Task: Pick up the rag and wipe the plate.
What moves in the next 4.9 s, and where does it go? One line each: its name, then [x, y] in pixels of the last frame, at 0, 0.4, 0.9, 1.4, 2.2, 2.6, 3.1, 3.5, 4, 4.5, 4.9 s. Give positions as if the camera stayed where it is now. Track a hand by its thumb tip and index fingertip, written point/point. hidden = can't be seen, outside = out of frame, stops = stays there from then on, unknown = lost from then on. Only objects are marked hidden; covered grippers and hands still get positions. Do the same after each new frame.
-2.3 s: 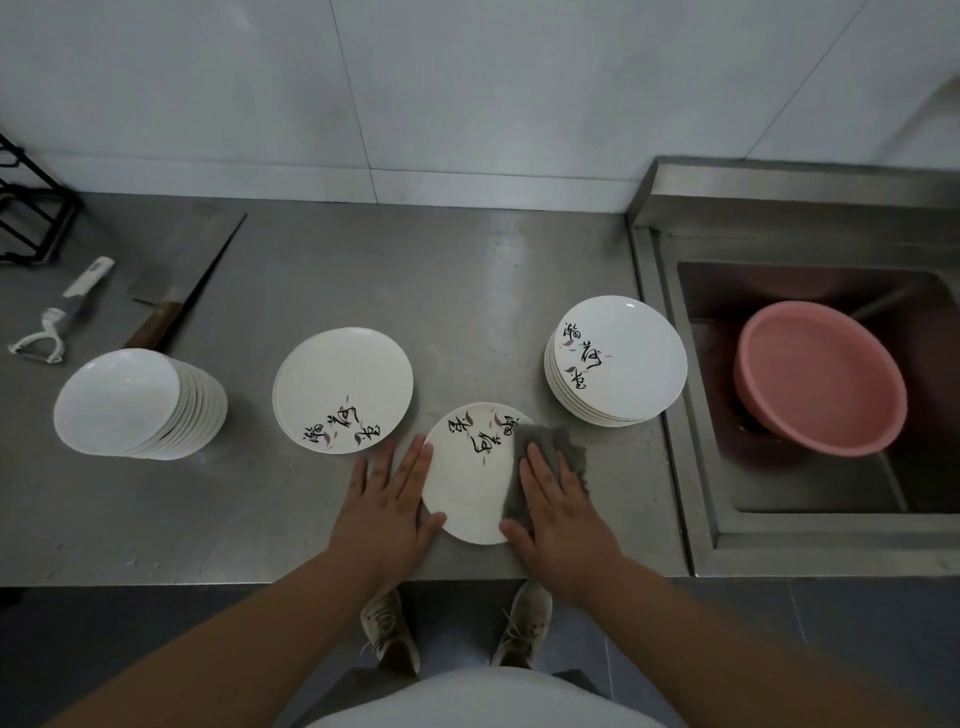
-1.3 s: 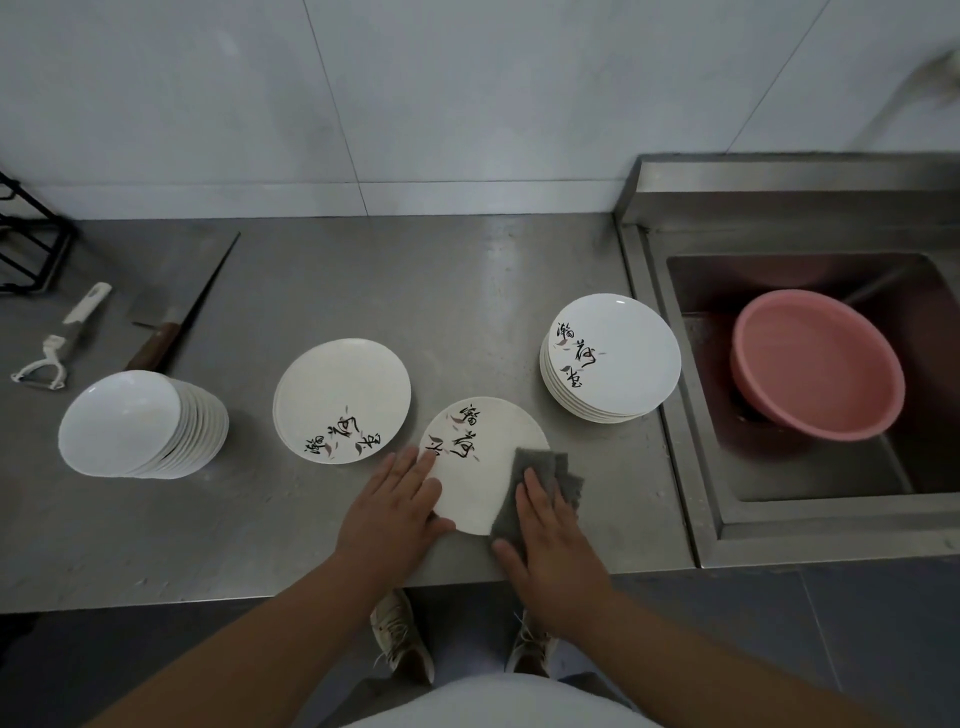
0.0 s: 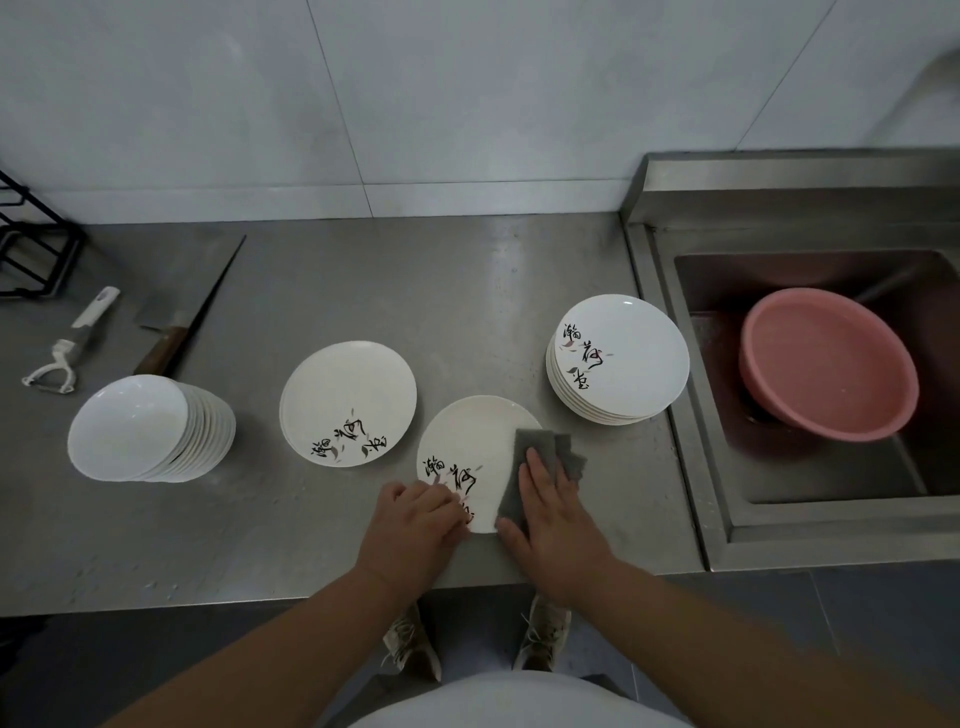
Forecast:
gray rag: [540, 464] [541, 452] [539, 467] [536, 480] [545, 517] [549, 513] [557, 444] [583, 322] [500, 163] [529, 163] [576, 179]
white plate with black calligraphy: [482, 464] [473, 465] [476, 472] [478, 471] [477, 464] [478, 464] [486, 391] [454, 315] [438, 234] [465, 196] [461, 150]
left hand: [466, 527]/[458, 524] [463, 533]/[453, 507] [476, 544]/[469, 518] [472, 549]/[459, 494] [478, 537]/[458, 488] [453, 482]/[416, 459] [431, 366]/[420, 406] [379, 305]/[385, 272] [367, 213]/[371, 138] [390, 170]/[391, 88] [366, 128]/[376, 32]
right hand: [497, 518]/[525, 460] [511, 503]/[523, 449] [502, 531]/[519, 466] [497, 541]/[519, 476] [545, 507]/[540, 513] [524, 466]/[544, 463] [579, 371]/[560, 403] [562, 323]/[555, 290] [454, 260]/[506, 120] [475, 289]/[517, 137] [539, 301]/[556, 134]

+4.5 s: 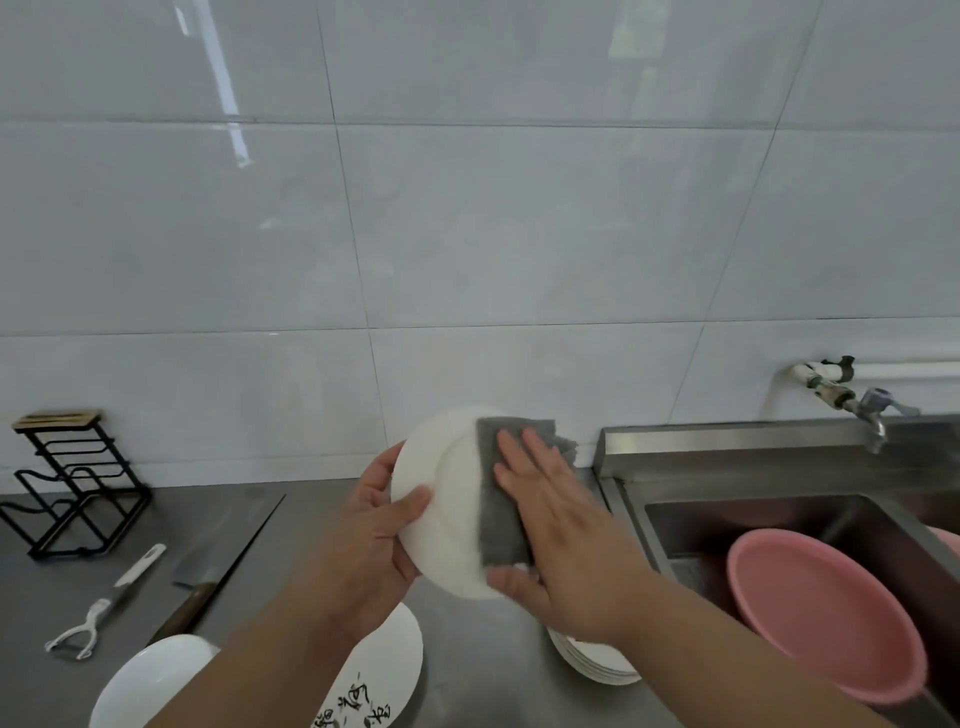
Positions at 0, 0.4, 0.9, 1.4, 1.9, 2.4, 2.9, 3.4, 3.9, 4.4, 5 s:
gray rag: [510, 480] [534, 498] [558, 473] [559, 498] [554, 504] [565, 504] [563, 513] [577, 482] [570, 490] [594, 450] [601, 436]
white plate with black calligraphy: [474, 501] [473, 479] [481, 476] [494, 472] [486, 492] [499, 489] [497, 502] [511, 480] [504, 492] [524, 475] [515, 450]
left hand: [433, 492]/[434, 443] [424, 474]/[429, 422] [421, 472]/[429, 418] [445, 490]/[433, 429] [430, 481]/[435, 438] [468, 493]/[459, 441] [442, 499]/[447, 459] [465, 486]/[462, 451] [448, 497]/[454, 464] [485, 478]/[472, 453] [474, 471]/[470, 437]
right hand: [481, 561]/[503, 462] [519, 574]/[523, 470] [577, 485]/[552, 427] [551, 515]/[574, 435] [549, 528]/[567, 449] [564, 524]/[578, 442] [559, 527]/[578, 458] [571, 494]/[585, 429] [560, 513]/[586, 447] [581, 474]/[589, 409] [575, 463]/[617, 414]

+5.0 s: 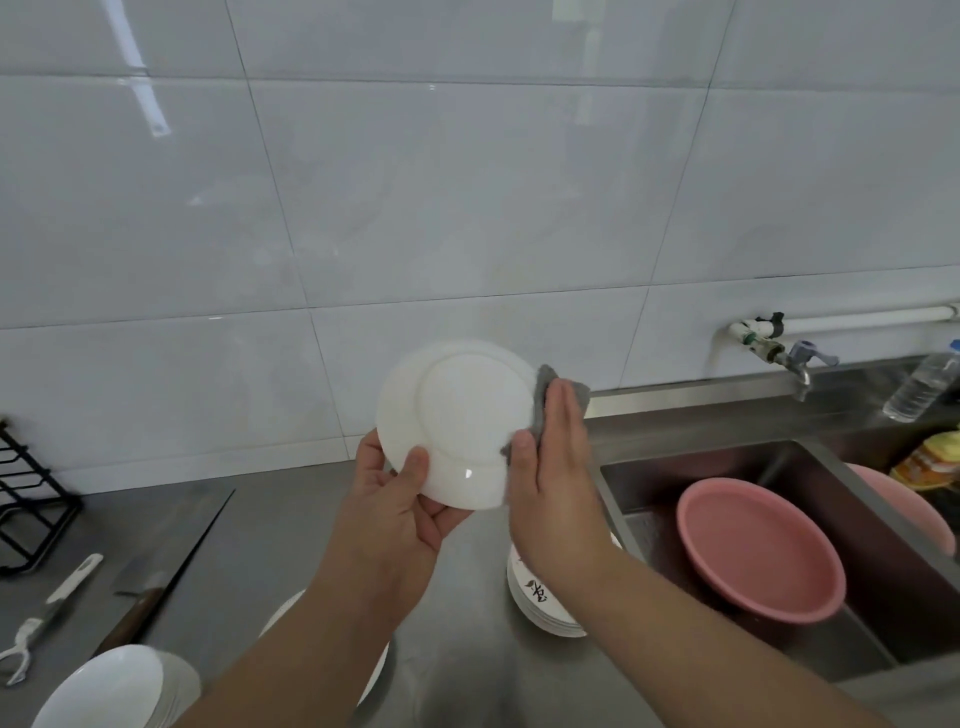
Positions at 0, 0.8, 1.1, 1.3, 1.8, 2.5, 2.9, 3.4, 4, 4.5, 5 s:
gray rag: [549, 402] [615, 644] [658, 668] [672, 651] [652, 603] [637, 577] [625, 568] [471, 616] [388, 666] [405, 669] [522, 699]
white plate with black calligraphy: [462, 423] [508, 561] [562, 593] [585, 581] [575, 580] [565, 568] [570, 562] stops
white plate with black calligraphy: [326, 648] [326, 648] [326, 648] [326, 648] [326, 648] [326, 648] [326, 648] [326, 648] [323, 649] [330, 644] outside
left hand: [422, 447]/[416, 414] [450, 536]/[454, 523] [516, 567]/[516, 558] [536, 535]/[542, 552] [533, 588]/[523, 566] [527, 573]/[509, 550] [511, 575]/[486, 549] [328, 664]/[309, 636] [271, 694]/[259, 666] [280, 646]/[265, 641] outside/[395, 721]
right hand: [524, 432]/[563, 380] [579, 559]/[588, 606] [653, 568]/[620, 628] [671, 563]/[646, 607] [638, 595]/[635, 568] [618, 573]/[621, 540] [604, 570]/[612, 530] [442, 619]/[455, 575] [376, 649]/[388, 611] [391, 651]/[397, 602] [508, 705]/[509, 678]

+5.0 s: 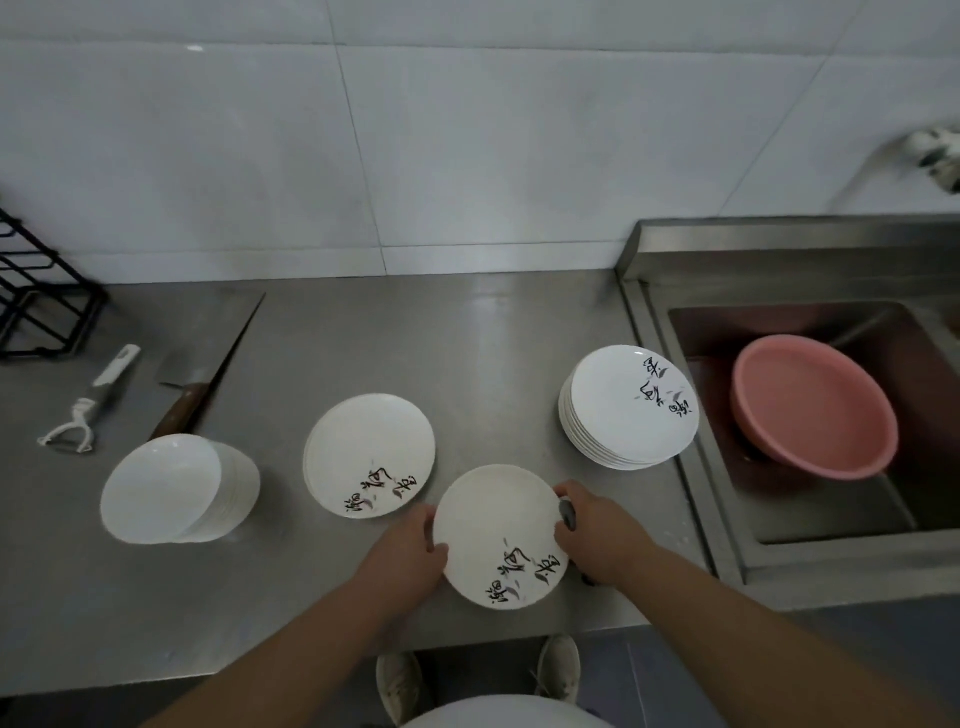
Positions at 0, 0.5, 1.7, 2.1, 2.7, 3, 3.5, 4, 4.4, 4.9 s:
gray rag: [569, 518] [558, 516] [529, 509] [550, 499] [572, 509] [572, 523] [564, 514] [557, 514] [556, 532] [560, 530]
white plate with black calligraphy: [501, 536] [511, 534] [504, 528] [506, 531] [509, 519] [509, 516] [499, 510] [492, 515] [495, 521] [501, 519]
left hand: [445, 546]/[445, 521] [465, 563]/[439, 500] [461, 573]/[446, 511] [465, 570]/[450, 507] [475, 579]/[445, 535] [487, 581]/[453, 557] [490, 584]/[471, 573] [491, 586]/[475, 568] [509, 592]/[489, 563] [492, 592]/[480, 558]
right hand: [556, 521]/[556, 499] [543, 519]/[546, 459] [480, 586]/[490, 507] [509, 564]/[521, 498] [537, 556]/[543, 500] [544, 576]/[549, 512] [537, 545]/[541, 500] [537, 558]/[532, 504] [530, 587]/[531, 526] [524, 577]/[538, 518]

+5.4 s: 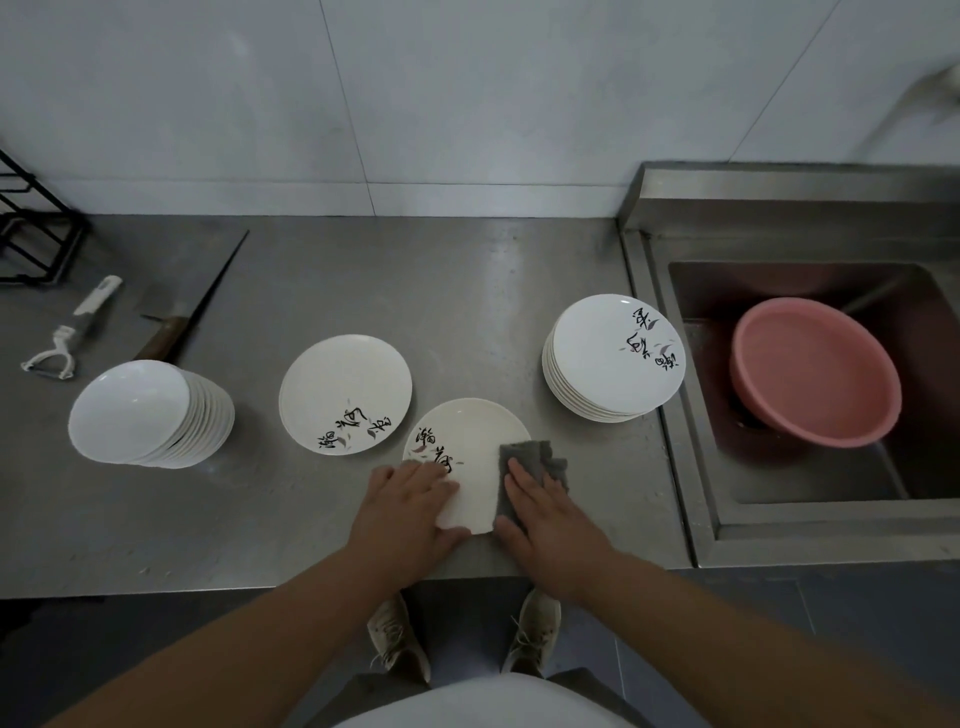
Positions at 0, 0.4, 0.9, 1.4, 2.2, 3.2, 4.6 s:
gray rag: [531, 473] [527, 485] [529, 486] [533, 482] hidden [567, 281] [577, 5]
white plate with black calligraphy: [470, 465] [470, 467] [468, 476] [477, 459] [475, 449] [468, 312] [479, 129]
left hand: [463, 532]/[451, 494] [462, 537]/[449, 504] [479, 546]/[468, 516] [468, 521]/[453, 490] [456, 483]/[421, 438] [392, 280]/[384, 275] [404, 94]/[416, 31]
right hand: [494, 515]/[509, 464] [483, 535]/[503, 477] [493, 539]/[507, 481] [501, 525]/[510, 480] [532, 444]/[548, 453] [548, 285]/[552, 269] [454, 164]/outside

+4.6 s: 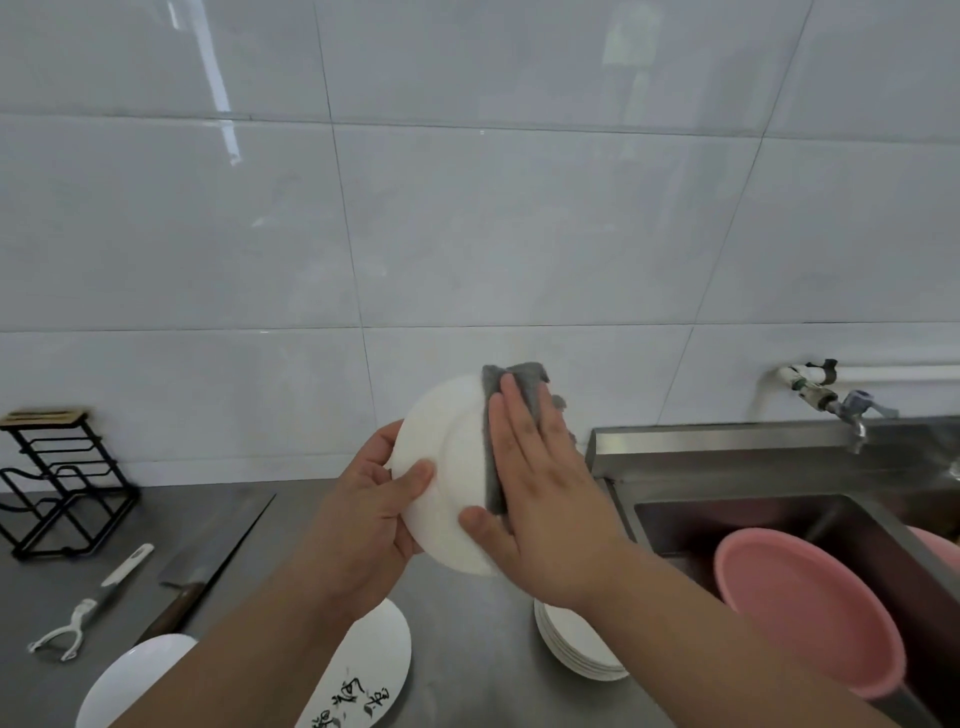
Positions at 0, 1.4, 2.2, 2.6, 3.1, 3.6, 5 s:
gray rag: [516, 420] [556, 439] [558, 475] [543, 444] [541, 467] [550, 458] [549, 493]
white plate with black calligraphy: [471, 474] [483, 459] [489, 457] [478, 477] [479, 443] [482, 445] [495, 470]
left hand: [431, 465]/[436, 426] [428, 442]/[443, 418] [456, 475]/[444, 428] [435, 461]/[439, 424] [442, 460]/[431, 415] [438, 451]/[437, 408] [465, 485]/[450, 440]
right hand: [458, 500]/[499, 397] [577, 469]/[555, 399] [556, 513]/[574, 429] [569, 475]/[544, 402] [535, 495]/[568, 426] [549, 495]/[568, 423] [508, 529]/[561, 467]

